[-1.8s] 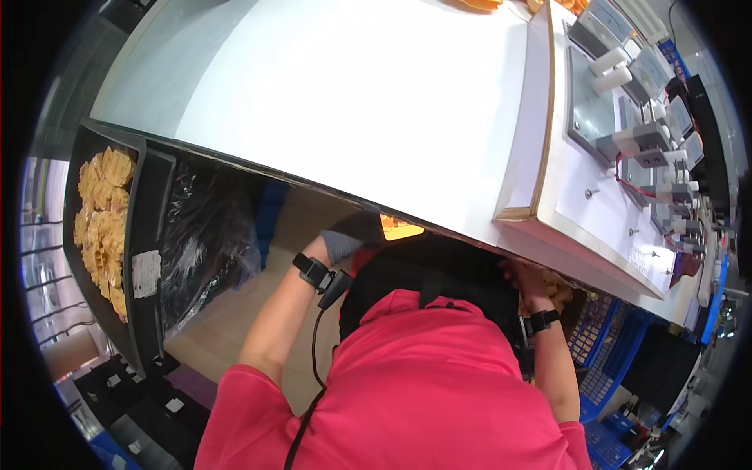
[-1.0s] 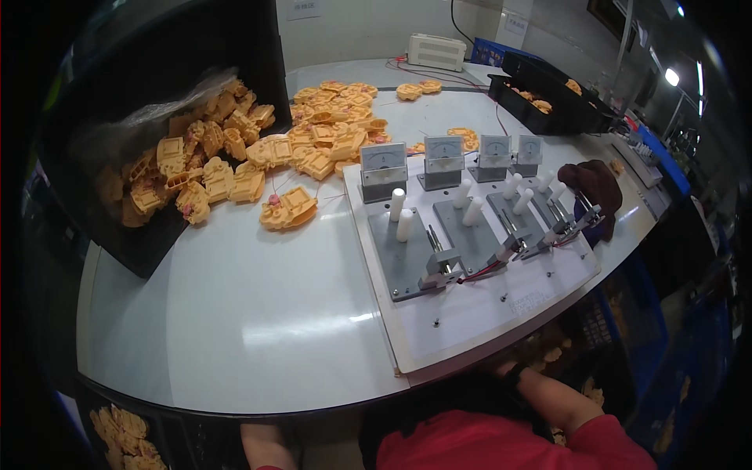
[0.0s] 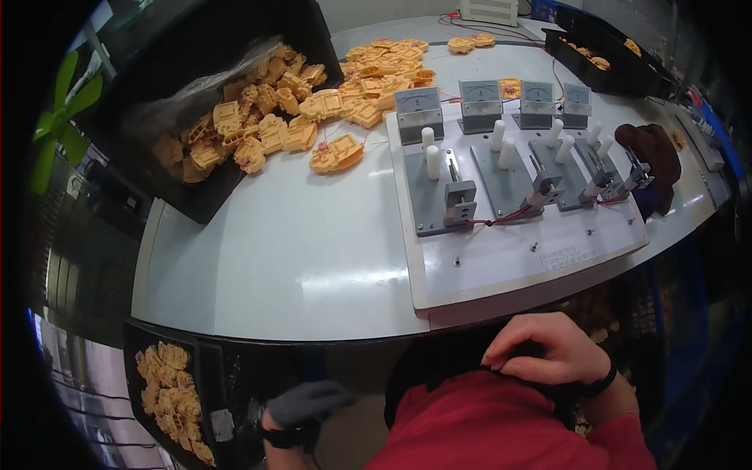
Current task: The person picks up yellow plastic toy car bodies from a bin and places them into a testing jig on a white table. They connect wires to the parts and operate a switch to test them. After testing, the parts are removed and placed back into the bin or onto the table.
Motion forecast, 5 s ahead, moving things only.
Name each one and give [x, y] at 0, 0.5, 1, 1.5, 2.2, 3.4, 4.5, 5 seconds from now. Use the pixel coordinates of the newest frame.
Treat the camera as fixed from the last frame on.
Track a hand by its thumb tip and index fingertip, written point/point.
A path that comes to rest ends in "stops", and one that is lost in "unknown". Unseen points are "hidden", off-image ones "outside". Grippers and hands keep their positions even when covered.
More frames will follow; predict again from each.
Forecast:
yellow plastic toy car body: [336, 155] [344, 154] [308, 229] [328, 281] [319, 273] [410, 119] [437, 159] [437, 159]
yellow plastic toy car body: [301, 134] [301, 134] [301, 134] [301, 134] [301, 134] [301, 134] [301, 134] [320, 162]
gray sliding jig clamp: [459, 204] [459, 204] [459, 204] [459, 204] [468, 216] [463, 221] [465, 205] [465, 205]
left hand: [341, 399]/[349, 401] [345, 182]/[335, 141] [320, 268]/[315, 224] [274, 279]/[336, 255] [271, 268]/[334, 249] [418, 136]/[393, 101] [303, 166]/[283, 143] [326, 169]/[297, 145]
right hand: [502, 373]/[488, 355] [469, 330]/[461, 317] [478, 277]/[486, 221] [474, 237]/[481, 189] [467, 241]/[467, 206] [454, 260]/[452, 225] [473, 262]/[488, 232] [472, 285]/[489, 246]

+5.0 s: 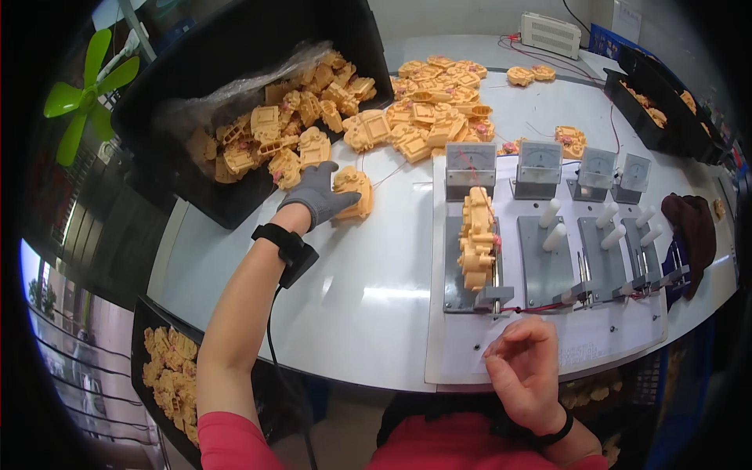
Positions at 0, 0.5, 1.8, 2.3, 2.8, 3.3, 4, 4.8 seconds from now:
yellow plastic toy car body: [351, 194] [368, 250] [424, 257] [491, 224] [520, 190] [516, 196] [511, 190] [548, 211]
gray sliding jig clamp: [584, 296] [584, 296] [580, 300] [586, 313] stops
left hand: [357, 200]/[330, 167] [369, 229]/[364, 222] [328, 232]/[406, 211] [438, 250]/[442, 176] [477, 221]/[480, 155] [486, 230]/[482, 154] [487, 231]/[482, 164] [532, 210]/[563, 208]
right hand: [481, 367]/[506, 335] [481, 348]/[498, 314] [573, 307]/[577, 278] [566, 322]/[570, 302] [562, 327]/[568, 304] stops

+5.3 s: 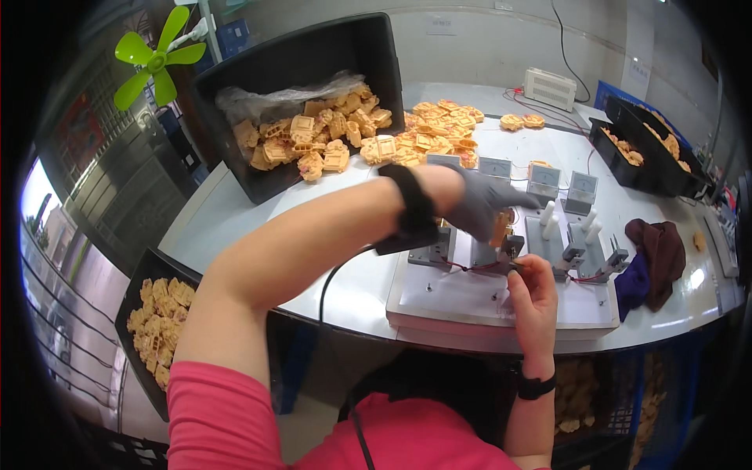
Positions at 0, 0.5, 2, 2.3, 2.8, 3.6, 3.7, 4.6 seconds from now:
yellow plastic toy car body: [336, 156] [333, 149] [477, 169] [514, 163] [541, 193] [553, 223] stops
left hand: [486, 230]/[535, 205] [358, 173]/[354, 148] [451, 191]/[459, 153] [487, 172]/[501, 143] [527, 185]/[547, 179] [438, 270]/[463, 226] [359, 268]/[365, 244] [318, 279]/[316, 284]
right hand: [509, 277]/[516, 258] [509, 308]/[529, 273] [557, 268]/[569, 251] [556, 272]/[562, 268] [556, 275]/[564, 270] [575, 276]/[593, 261] [572, 277]/[591, 262] [566, 279]/[564, 285]

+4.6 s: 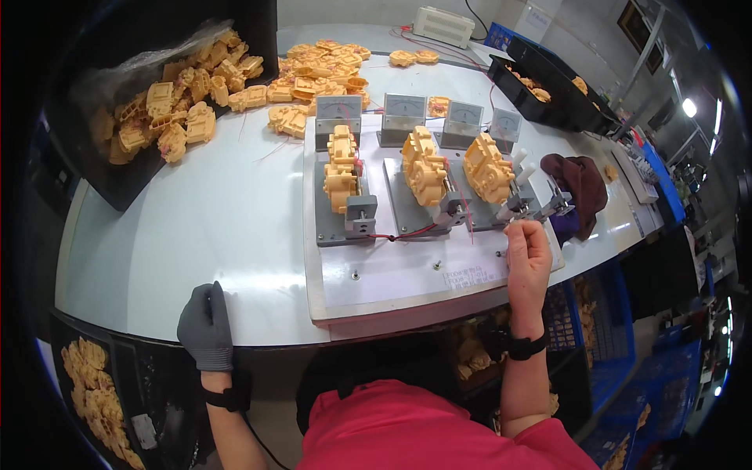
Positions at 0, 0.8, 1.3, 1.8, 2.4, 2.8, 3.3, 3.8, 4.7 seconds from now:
right hand: [510, 227]/[507, 233] [511, 252]/[506, 245] [510, 257]/[505, 250] [506, 255]/[505, 246] [521, 248]/[518, 244] [506, 254]/[506, 249] stops

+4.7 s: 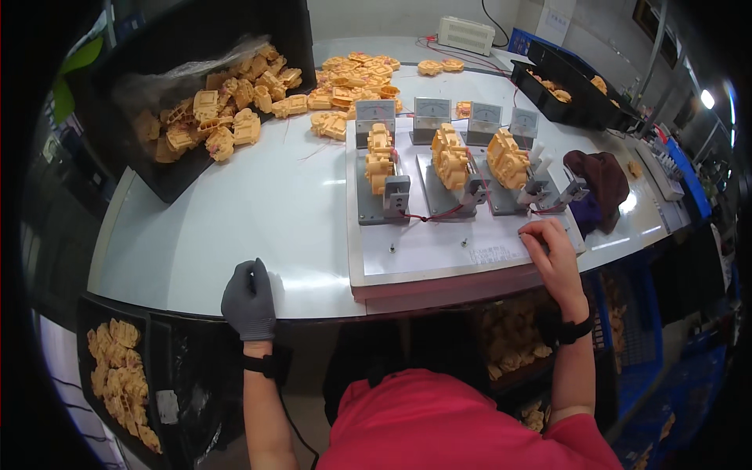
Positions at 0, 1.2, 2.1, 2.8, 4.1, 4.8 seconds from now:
left hand: [256, 262]/[256, 267] [248, 279]/[249, 280] [253, 278]/[252, 278] [254, 275]/[253, 274] [264, 273]/[261, 274] [269, 297]/[260, 282]
right hand: [529, 238]/[529, 234] [529, 247]/[531, 242] [533, 242]/[534, 238] [492, 253]/[490, 234] [417, 263]/[410, 245] [431, 265]/[414, 223]

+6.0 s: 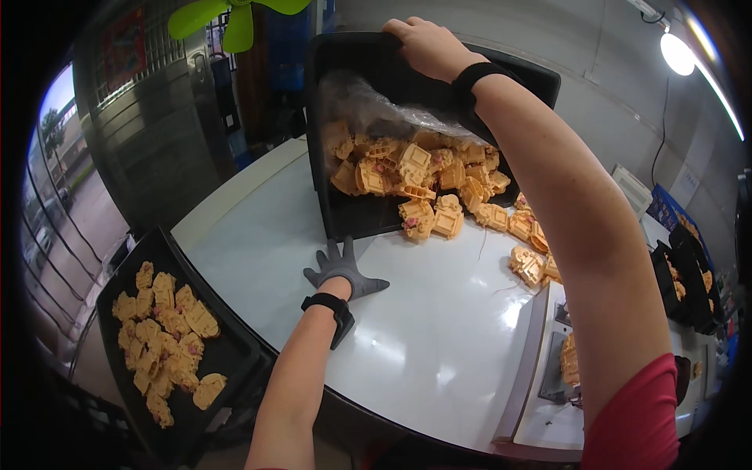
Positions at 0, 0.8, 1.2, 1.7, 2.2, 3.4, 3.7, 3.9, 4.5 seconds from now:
large black plastic bin: [417, 129] [436, 143] [435, 156] [459, 174] [458, 183] [337, 282] stops
clear plastic liner bag: [394, 114] [410, 117] [404, 120] [459, 136] [451, 146] [467, 354] [450, 315] [450, 315] [433, 179]
heap of yellow toy car bodies: [414, 164] [414, 174] [411, 187] [453, 208] [445, 237] [420, 361] stops
right hand: [403, 48]/[387, 28] [437, 56]/[425, 35] [462, 48]/[447, 36] [497, 54]/[486, 40] [524, 111]/[525, 100] [383, 348]/[351, 317] [472, 412]/[443, 387] [484, 378]/[455, 363] [495, 199]/[475, 141]

